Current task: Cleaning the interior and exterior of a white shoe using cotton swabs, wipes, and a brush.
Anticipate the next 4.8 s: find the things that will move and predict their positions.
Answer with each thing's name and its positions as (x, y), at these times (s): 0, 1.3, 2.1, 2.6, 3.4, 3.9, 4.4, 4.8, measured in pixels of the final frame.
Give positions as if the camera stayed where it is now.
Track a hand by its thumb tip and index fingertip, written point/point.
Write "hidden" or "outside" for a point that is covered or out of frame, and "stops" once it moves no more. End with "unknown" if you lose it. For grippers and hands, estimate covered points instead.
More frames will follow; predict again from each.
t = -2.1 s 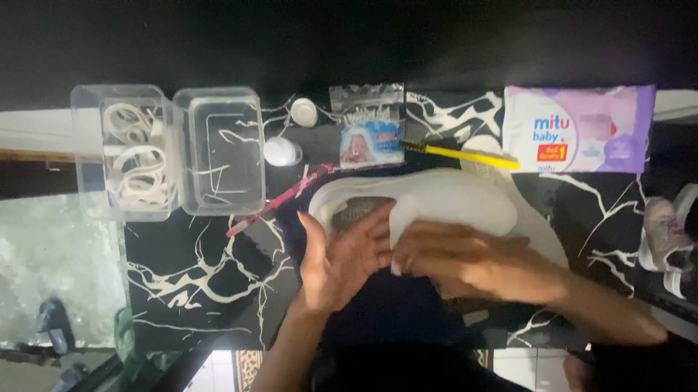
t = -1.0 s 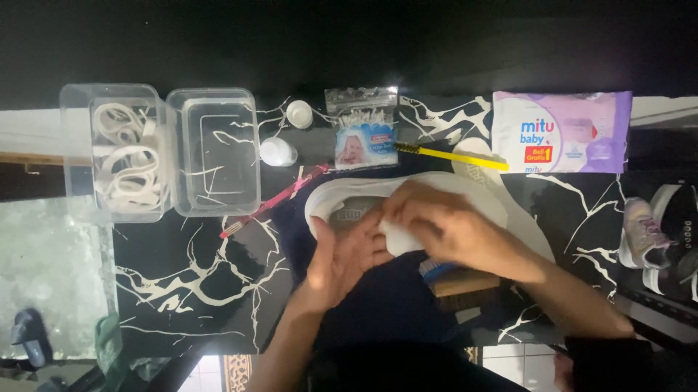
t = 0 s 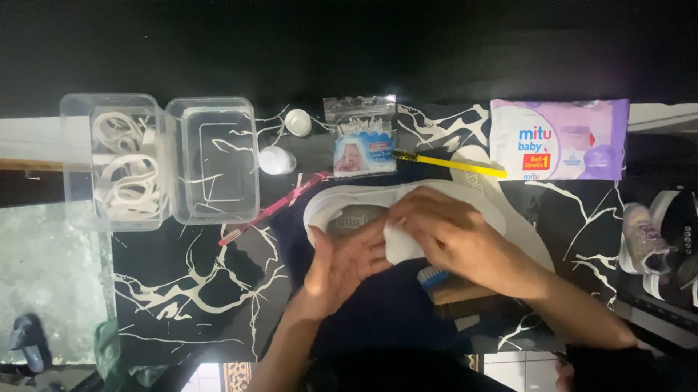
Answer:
white wet wipe: (395, 234) (404, 205) (399, 213) (396, 227) (407, 187) (394, 220) (408, 185) (413, 188)
left hand: (308, 231)/(401, 213) (314, 230)/(406, 218) (316, 228)/(403, 212) (309, 230)/(395, 213) (307, 230)/(399, 213) (349, 238)/(394, 211) (329, 249)/(399, 200) (329, 251)/(398, 207)
right hand: (400, 220)/(398, 235) (409, 233)/(395, 228) (410, 243)/(398, 228) (390, 258)/(384, 252) (419, 209)/(407, 210) (405, 233)/(390, 243) (418, 222)/(400, 228) (414, 235)/(400, 221)

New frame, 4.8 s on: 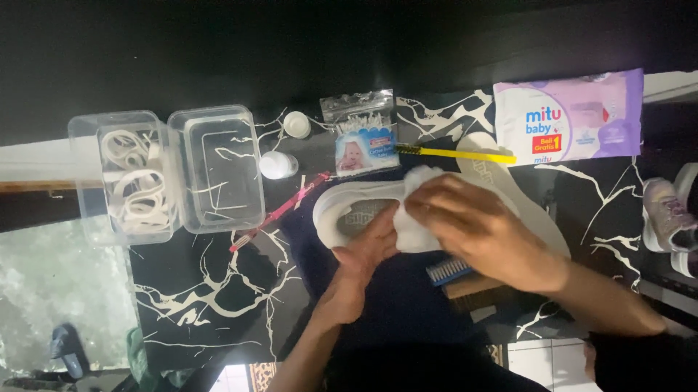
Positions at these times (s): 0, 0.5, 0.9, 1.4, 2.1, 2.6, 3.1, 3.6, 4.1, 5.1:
white wet wipe: (418, 184) (410, 215) (409, 194) (408, 245) (412, 197) (413, 190) (405, 227) (415, 286) (440, 165) (410, 205)
left hand: (334, 254)/(404, 204) (334, 259)/(409, 208) (337, 254)/(406, 209) (363, 227)/(391, 215) (392, 209)/(413, 222) (345, 245)/(395, 221) (329, 246)/(402, 215) (326, 241)/(388, 232) (349, 239)/(401, 214) (327, 243)/(405, 212)
right hand: (422, 232)/(406, 219) (415, 221)/(410, 217) (419, 210)/(410, 194) (419, 226)/(416, 240) (423, 219)/(419, 233) (427, 223)/(418, 237) (423, 220)/(413, 225) (427, 263)/(437, 262) (432, 214)/(425, 214) (417, 218)/(416, 219)

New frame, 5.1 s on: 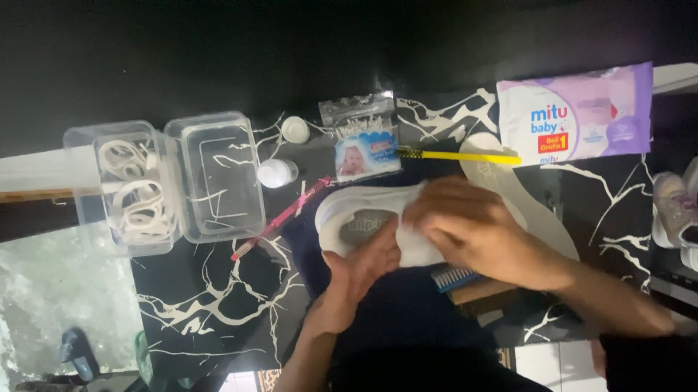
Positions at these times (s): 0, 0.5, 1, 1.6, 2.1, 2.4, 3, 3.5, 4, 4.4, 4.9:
white slip-on shoe: (414, 223) (414, 220) (414, 222) (414, 221) (413, 223) (416, 224) (418, 225) (415, 224) (421, 225) (425, 226) (448, 248)
white wet wipe: (409, 209) (412, 192) (412, 197) (408, 218) (412, 195) (414, 199) (411, 223) (412, 223) (411, 228) (418, 210) (472, 214)
left hand: (324, 252)/(405, 213) (320, 248)/(401, 217) (323, 248)/(390, 212) (338, 241)/(403, 227) (338, 244)/(398, 224) (340, 241)/(405, 223) (328, 235)/(412, 216) (330, 247)/(410, 218) (333, 249)/(413, 219) (339, 252)/(418, 216) (436, 285)/(436, 250)
right hand: (416, 222)/(415, 223) (426, 226)/(416, 233) (419, 223)/(412, 231) (414, 238)/(414, 237) (420, 229)/(418, 214) (424, 229)/(420, 225) (420, 245)/(416, 236) (424, 233)/(412, 225) (433, 230)/(412, 231) (434, 225)/(412, 227) (480, 214)/(476, 213)

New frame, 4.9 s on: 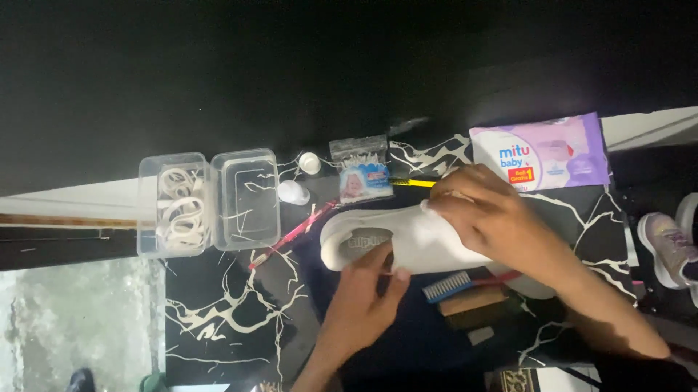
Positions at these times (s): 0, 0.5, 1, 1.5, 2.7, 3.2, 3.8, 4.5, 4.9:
white slip-on shoe: (417, 238) (419, 244) (388, 256) (371, 247) (364, 243) (377, 248) (364, 239) (371, 238) (368, 244)
white wet wipe: (430, 208) (468, 258) (417, 297) (366, 277) (372, 287) (362, 280) (370, 271) (365, 283) (367, 263)
left hand: (405, 264)/(410, 245) (406, 264)/(388, 247) (395, 296)/(375, 275) (335, 268)/(377, 251) (329, 273)/(369, 246) (336, 265)/(379, 249) (310, 266)/(364, 235) (283, 271)/(368, 233) (277, 280)/(368, 236)
right hand: (436, 209)/(432, 207) (476, 247)/(472, 261) (419, 299)/(421, 304) (371, 285)/(368, 294) (368, 289)/(366, 289) (370, 280)/(364, 294) (377, 275)/(384, 275) (385, 267)/(382, 272) (372, 256)/(372, 262)

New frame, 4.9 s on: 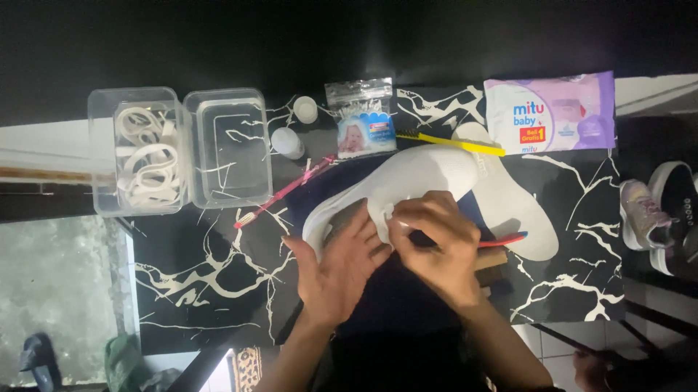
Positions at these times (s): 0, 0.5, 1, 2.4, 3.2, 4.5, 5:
white slip-on shoe: (389, 199) (383, 193) (380, 194) (380, 191) stops
white wet wipe: (385, 221) (374, 219) (371, 219) (385, 228) (393, 224) (389, 235) (390, 218)
left hand: (286, 240)/(384, 191) (291, 253)/(368, 198) (299, 238)/(371, 193) (274, 232)/(374, 190) (284, 226)/(383, 194) (289, 228)/(382, 187) (288, 231)/(384, 193)
right hand: (390, 213)/(391, 220) (379, 221)/(382, 225) (392, 248)/(374, 227) (384, 232)/(385, 222) (389, 237)/(401, 235) (388, 245)/(399, 242) (385, 230)/(411, 233)

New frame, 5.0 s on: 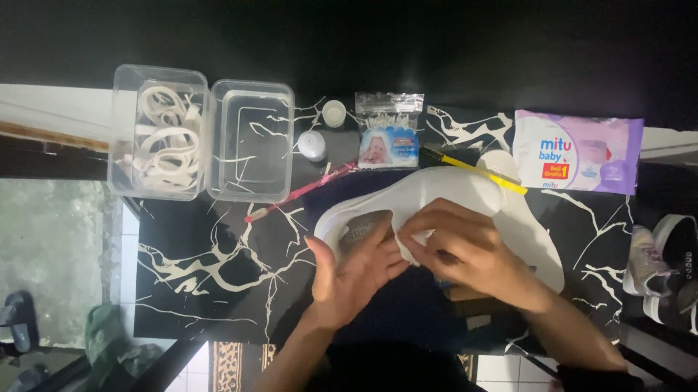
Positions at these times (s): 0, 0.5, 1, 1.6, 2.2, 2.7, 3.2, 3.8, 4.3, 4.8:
left hand: (308, 241)/(407, 215) (311, 244)/(405, 211) (311, 242)/(401, 209) (329, 235)/(401, 209) (329, 238)/(399, 210) (328, 242)/(398, 211) (329, 238)/(397, 211) (329, 239)/(399, 213) (326, 237)/(403, 210) (322, 239)/(407, 211)
right hand: (405, 255)/(433, 262) (405, 252)/(428, 254) (408, 240)/(432, 251) (408, 248)/(421, 252) (410, 254)/(430, 256) (416, 245)/(429, 252) (418, 252)/(398, 244) (426, 261)/(405, 249) (426, 244)/(406, 252) (419, 239)/(408, 235)

